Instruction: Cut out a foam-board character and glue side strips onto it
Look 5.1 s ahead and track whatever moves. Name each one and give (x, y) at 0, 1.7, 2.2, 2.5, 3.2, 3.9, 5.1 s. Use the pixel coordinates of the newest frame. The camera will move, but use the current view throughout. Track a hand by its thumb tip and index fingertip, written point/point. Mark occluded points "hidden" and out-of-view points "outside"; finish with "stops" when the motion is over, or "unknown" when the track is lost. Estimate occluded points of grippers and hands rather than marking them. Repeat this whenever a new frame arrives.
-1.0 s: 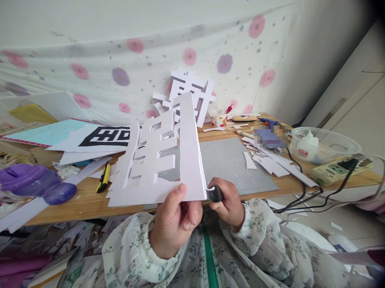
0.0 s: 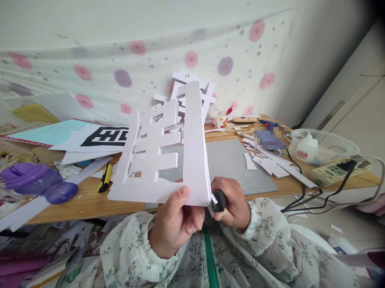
white foam-board 周 character: (161, 150) (183, 153) (157, 149) (160, 150) (160, 150) (163, 152) (170, 152)
black utility knife: (218, 201) hidden (217, 200) (217, 202) (218, 200) (221, 199) (227, 194)
left hand: (189, 185)/(190, 231) (208, 219)/(212, 264) (186, 186)/(192, 225) (187, 188)/(189, 231) (189, 194)/(191, 237) (192, 200)/(191, 248) (196, 207)/(212, 236)
right hand: (214, 220)/(212, 200) (231, 175)/(222, 181) (214, 219)/(213, 201) (214, 224)/(212, 202) (214, 221)/(213, 200) (215, 219)/(212, 196) (223, 216)/(218, 193)

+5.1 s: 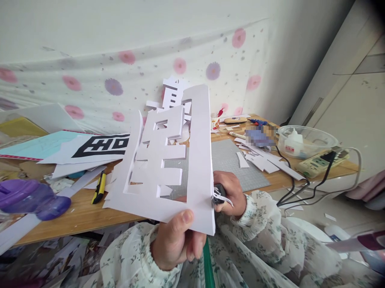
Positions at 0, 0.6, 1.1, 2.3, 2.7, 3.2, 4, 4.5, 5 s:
white foam-board 周 character: (162, 158) (167, 159) (166, 158) (166, 159) (165, 160) (176, 164) (138, 162) (200, 138) (204, 171)
black utility knife: (219, 193) (221, 191) (218, 188) (233, 167) (235, 168) (233, 171) (236, 172) (246, 163) (248, 173)
left hand: (190, 208)/(206, 234) (192, 211)/(209, 225) (192, 206)/(207, 220) (190, 200)/(191, 231) (192, 199)/(194, 225) (193, 199)/(194, 226) (168, 199)/(166, 211) (181, 178)/(183, 182) (171, 170)/(174, 167)
right hand: (216, 214)/(212, 193) (218, 210)/(214, 190) (214, 203)/(212, 187) (211, 173)/(214, 178) (217, 173)/(215, 175) (213, 175)/(214, 181) (220, 173)/(217, 170) (230, 158)/(236, 160) (241, 172)/(233, 165)

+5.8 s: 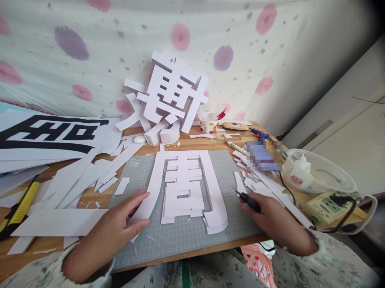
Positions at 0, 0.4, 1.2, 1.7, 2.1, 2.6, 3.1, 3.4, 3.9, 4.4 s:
white foam-board 周 character: (183, 187) (182, 185) (192, 190) (192, 188) (191, 188) (193, 193) stops
black utility knife: (250, 202) (224, 223) (245, 228) (250, 236) (246, 242) (246, 194) (245, 191) (233, 171) (231, 177) (231, 177)
wide curved white foam offcut: (57, 222) (57, 222) (57, 222) (57, 222) (57, 222) (57, 222) (57, 222) (41, 250) outside (42, 224)
left hand: (147, 216)/(148, 193) (137, 231)/(142, 212) (153, 252)/(154, 236) (145, 250)/(148, 240) (145, 251)/(148, 242) (133, 253)/(147, 246) (127, 258)/(141, 250) (117, 240)/(123, 221) (84, 256)/(97, 232) (107, 200)/(113, 189)
right hand: (244, 206)/(239, 206) (236, 233)/(216, 218) (243, 228)/(234, 227) (242, 225)/(235, 221) (241, 229)/(233, 224) (241, 197)/(240, 197) (245, 198)/(239, 177) (231, 172)/(233, 161) (251, 187)/(245, 179) (244, 179)/(247, 170)

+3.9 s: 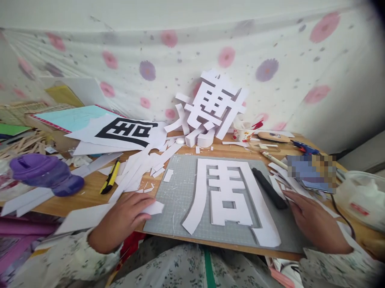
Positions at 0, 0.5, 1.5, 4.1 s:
wide curved white foam offcut: (96, 217) (126, 187) (138, 186) (138, 186)
bunch of white foam scraps: (295, 189) (295, 189) (304, 195) (317, 236)
left hand: (149, 215)/(154, 202) (161, 181)/(163, 174) (171, 184)/(173, 180) (170, 189)/(172, 182)
right hand: (288, 200)/(281, 191) (280, 191)/(284, 182) (278, 199)/(280, 183) (302, 222)/(296, 221)

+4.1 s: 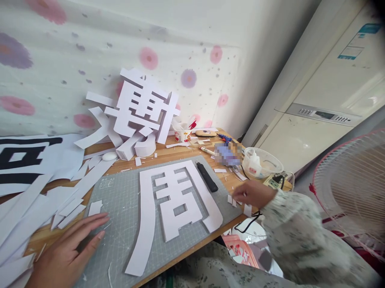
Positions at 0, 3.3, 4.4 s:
right hand: (234, 196)/(231, 197) (249, 210)/(241, 199) (249, 213)/(239, 203)

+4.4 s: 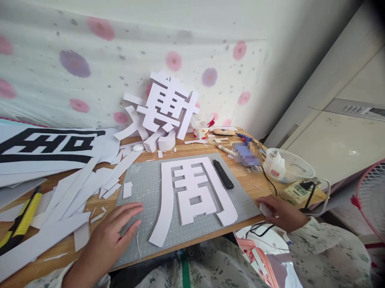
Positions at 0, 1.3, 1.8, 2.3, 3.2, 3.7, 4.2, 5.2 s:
long white foam side strip: (225, 129) (225, 129) (225, 129) (225, 129) hidden hidden (234, 108) hidden
right hand: (267, 214)/(256, 203) (242, 182)/(239, 176) (227, 189)/(224, 182) (223, 169)/(219, 166) unknown

